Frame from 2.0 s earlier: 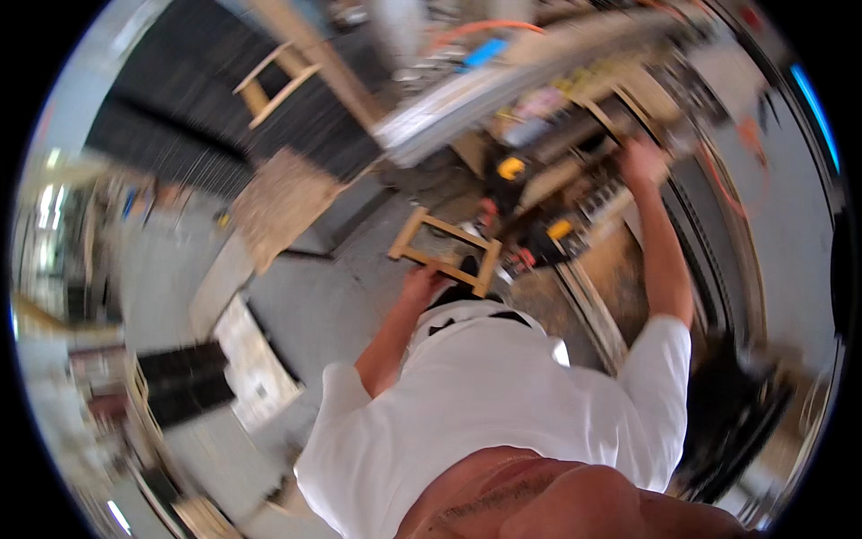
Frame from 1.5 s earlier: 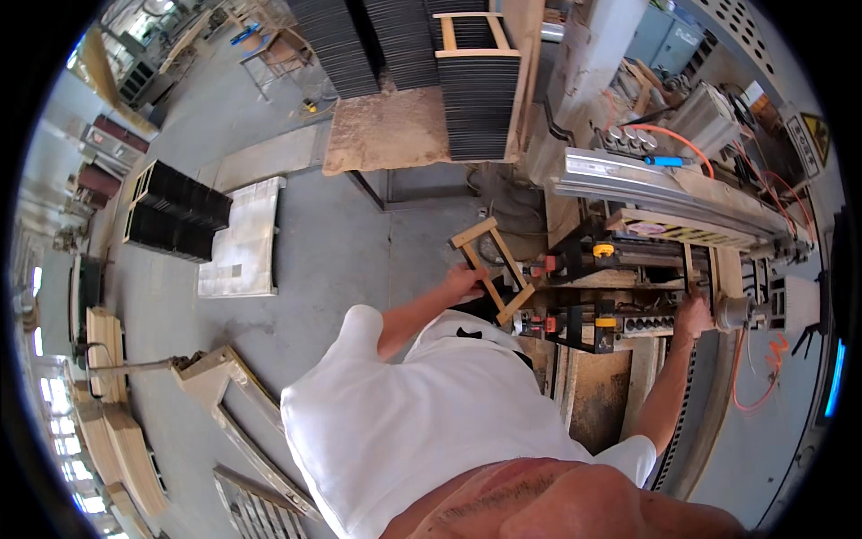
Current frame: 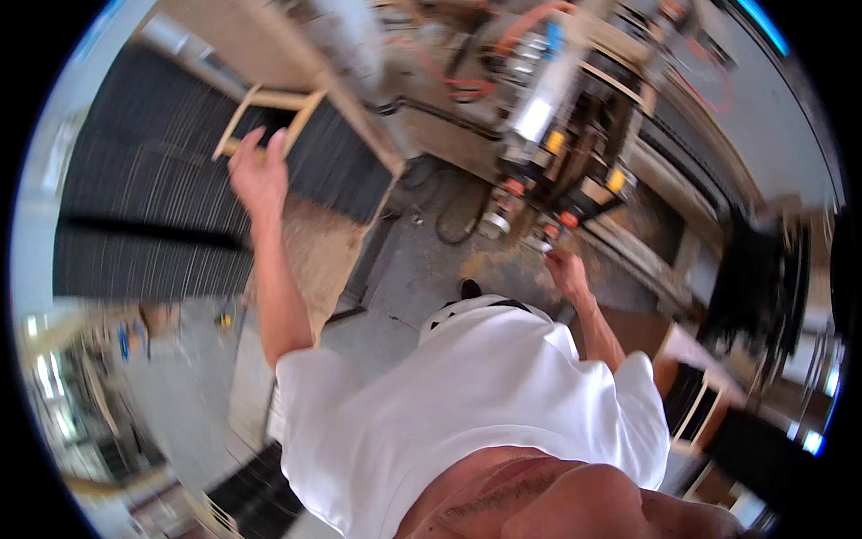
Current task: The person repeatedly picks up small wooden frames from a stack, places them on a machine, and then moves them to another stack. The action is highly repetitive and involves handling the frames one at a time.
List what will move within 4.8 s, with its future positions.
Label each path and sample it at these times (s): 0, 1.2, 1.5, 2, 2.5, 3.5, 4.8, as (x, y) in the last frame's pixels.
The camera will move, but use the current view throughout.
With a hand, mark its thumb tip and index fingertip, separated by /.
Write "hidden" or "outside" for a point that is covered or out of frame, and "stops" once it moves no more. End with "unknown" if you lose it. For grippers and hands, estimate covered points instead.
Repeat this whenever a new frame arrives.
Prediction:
small wooden frame: (269, 125) (288, 120) (288, 120) (288, 120) (288, 120) (288, 120) hidden
small wooden frame: (617, 74) (617, 74) (617, 74) (605, 84) (576, 184) (504, 232) (260, 137)
small wooden frame: (698, 411) (731, 388) (731, 314) (696, 171) (610, 88) (610, 69) (614, 75)
left hand: (279, 135)/(258, 131) (566, 203)/(565, 200) (597, 108)/(589, 108) (594, 93)/(593, 99) (552, 208)/(555, 205) (496, 253)/(496, 254) (231, 160)/(243, 167)
right hand: (548, 260)/(549, 255) (709, 397)/(717, 391) (707, 339)/(714, 329) (680, 203)/(682, 191) (601, 107)/(595, 97) (605, 89)/(596, 77) (564, 154)/(563, 146)

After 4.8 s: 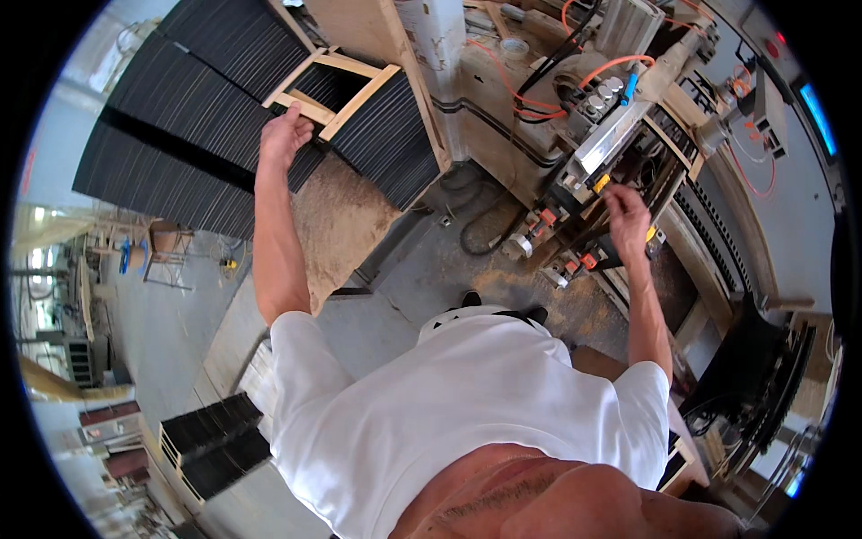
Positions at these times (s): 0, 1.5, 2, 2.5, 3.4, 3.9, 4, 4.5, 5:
small wooden frame: (672, 139) (672, 139) (672, 139) (663, 151) (576, 247) (544, 252) (541, 250) (512, 232) (310, 110)
small wooden frame: hidden (655, 474) (681, 466) (722, 261) (668, 133) (668, 129) (668, 128) (665, 129) (671, 136)
left hand: (295, 104)/(304, 114) (549, 252)/(552, 245) (656, 169)/(650, 167) (650, 154)/(648, 160) (550, 261)/(555, 264) (526, 267)/(528, 268) (523, 266)/(525, 268) (486, 262)/(487, 254) (270, 129)/(284, 129)
right hand: (610, 196)/(611, 189) (644, 469)/(653, 471) (665, 467)/(674, 466) (707, 291)/(713, 279) (665, 153)/(660, 140) (665, 154)/(660, 140) (665, 153)/(660, 140) (667, 152)/(663, 140) (659, 153)/(663, 146)

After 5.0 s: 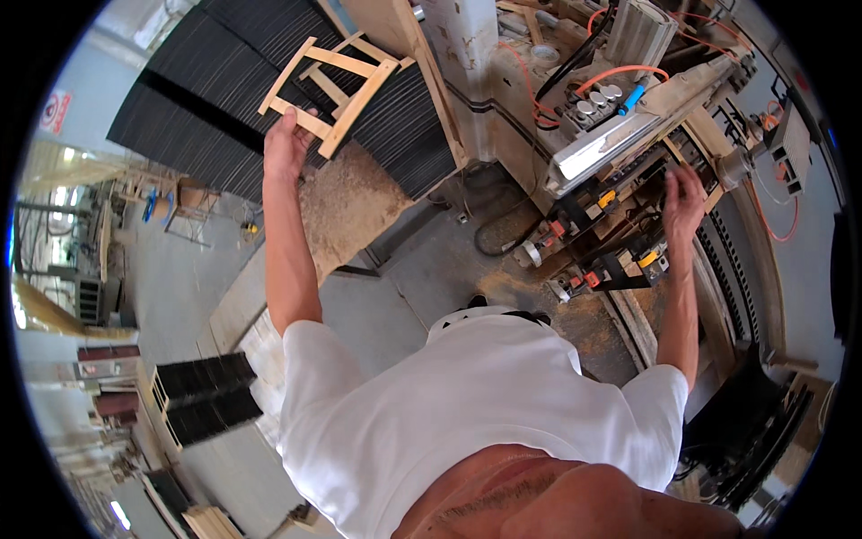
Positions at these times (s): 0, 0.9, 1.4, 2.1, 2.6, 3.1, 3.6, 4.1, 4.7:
small wooden frame: (327, 94) (358, 64) (350, 67) stops
small wooden frame: (690, 159) (690, 159) (690, 159) (690, 159) (692, 163) (646, 220) (606, 253) (553, 267) (497, 232)
small wooden frame: (618, 508) (618, 508) (613, 507) (648, 492) (703, 371) (696, 191) (695, 162) (693, 157) (692, 156)
left hand: (289, 109)/(302, 109) (383, 85)/(370, 66) (509, 231)/(514, 225) (631, 224)/(630, 219) (676, 155)/(671, 162) (621, 227)/(623, 233) (572, 268)/(575, 269) (527, 285)/(531, 285) (470, 258)/(472, 255)
right hand: (670, 174)/(676, 167) (611, 321)/(614, 317) (625, 471)/(638, 474) (627, 498)/(635, 499) (674, 398)/(685, 392) (685, 220)/(687, 208) (687, 186)/(684, 172) stops

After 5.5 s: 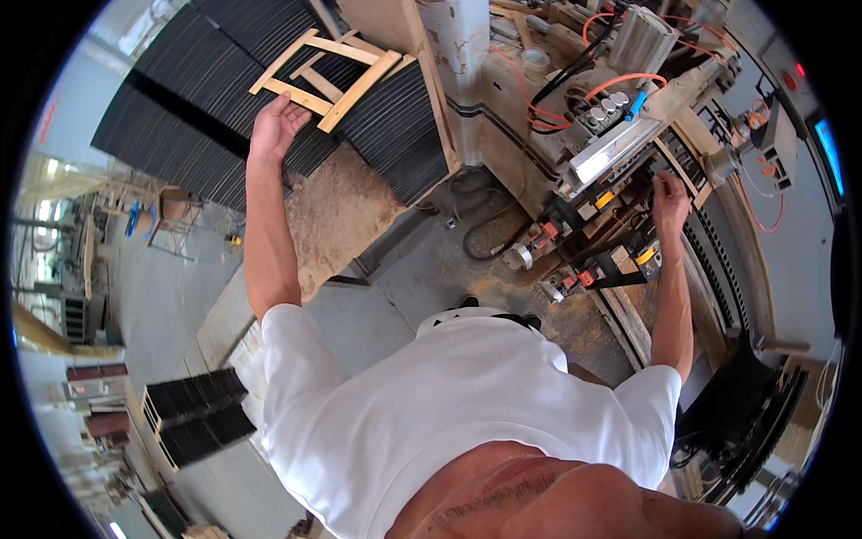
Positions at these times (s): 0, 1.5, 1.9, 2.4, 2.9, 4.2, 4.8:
small wooden frame: (325, 81) (355, 67) stops
small wooden frame: (681, 162) (681, 162) (681, 162) (681, 162) (654, 209) (519, 268) (441, 221)
small wooden frame: hidden (625, 493) (631, 492) (693, 426) (700, 224) (678, 151) (675, 154)
left hand: (285, 94)/(298, 95) (511, 259)/(513, 251) (591, 267)/(591, 258) (664, 163)/(657, 170) (631, 215)/(633, 219) (499, 285)/(499, 285) (396, 255)/(403, 249)
right hand: (657, 178)/(659, 171) (616, 483)/(627, 486) (615, 496)/(620, 497) (667, 442)/(675, 441) (688, 254)/(692, 246) (673, 176)/(671, 162) (674, 174)/(671, 163)

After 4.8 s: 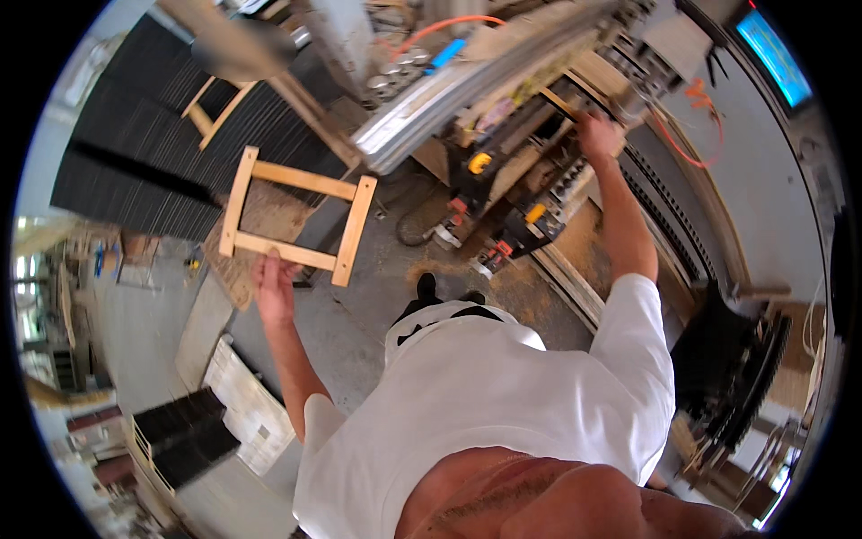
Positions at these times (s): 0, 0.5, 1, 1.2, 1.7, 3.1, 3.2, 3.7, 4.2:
small wooden frame: (298, 216) (195, 125) (221, 100) stops
small wooden frame: (579, 102) (581, 107) (581, 107) (581, 107) (581, 107) (583, 107) (577, 110) (500, 199) (438, 236)
small wooden frame: (581, 472) (581, 472) (581, 472) (581, 472) (581, 472) (645, 328) (642, 271) (569, 123) (568, 120)
left hand: (270, 252)/(277, 246) (174, 148)/(181, 144) (192, 113)/(196, 119) (222, 120)/(211, 106) (232, 100)/(226, 80) (569, 111)/(568, 116) (566, 119)/(566, 123) (472, 219)/(478, 222) (416, 258)/(421, 262)
right hand: (580, 124)/(576, 112) (521, 126)/(526, 116) (476, 240)/(479, 234) (479, 258)/(485, 253) (555, 364)/(562, 359) (612, 361)/(624, 352) (617, 310)/(626, 301) (564, 151)/(559, 137) (559, 146)/(554, 133)

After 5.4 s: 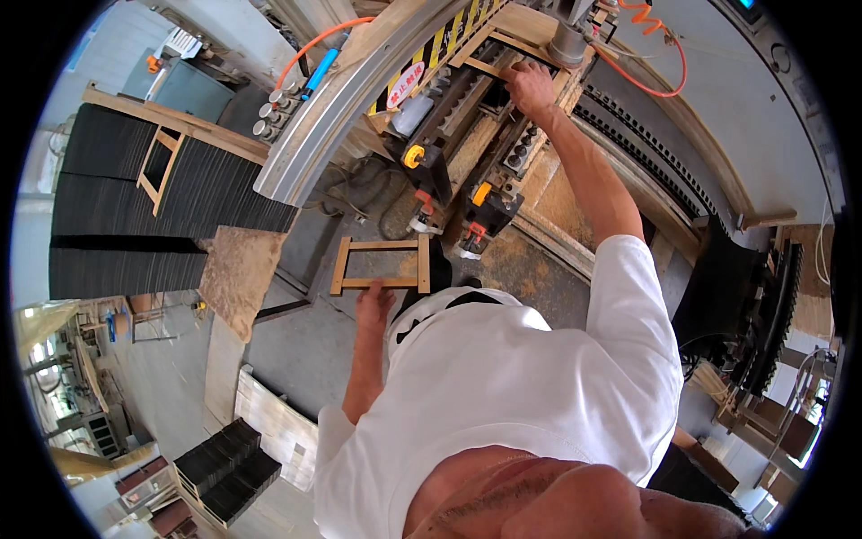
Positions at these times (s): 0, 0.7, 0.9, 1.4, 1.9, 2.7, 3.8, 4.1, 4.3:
small wooden frame: (381, 264) (326, 264) (254, 276) (145, 194) (162, 168) stops
small wooden frame: (508, 57) (509, 59) (510, 64) (520, 67) (520, 67) (520, 67) (520, 67) (507, 89) (476, 146)
small wooden frame: (593, 440) (593, 440) (593, 440) (593, 440) (593, 440) (593, 440) (630, 356) (586, 180) (528, 107)
left hand: (378, 280)/(380, 283) (324, 291)/(329, 290) (255, 309)/(259, 301) (132, 223)/(141, 220) (151, 184)/(150, 189) (190, 205)/(193, 198) (505, 76)/(509, 86) (495, 107)/(500, 109) (461, 169)/(468, 171)
right hand: (511, 85)/(501, 73) (511, 85)/(507, 74) (515, 82)/(517, 69) (441, 174)/(443, 163) (444, 262)/(447, 253) (571, 384)/(582, 379) (596, 386)/(608, 378) (574, 230)/(576, 215) (529, 147)/(526, 132)

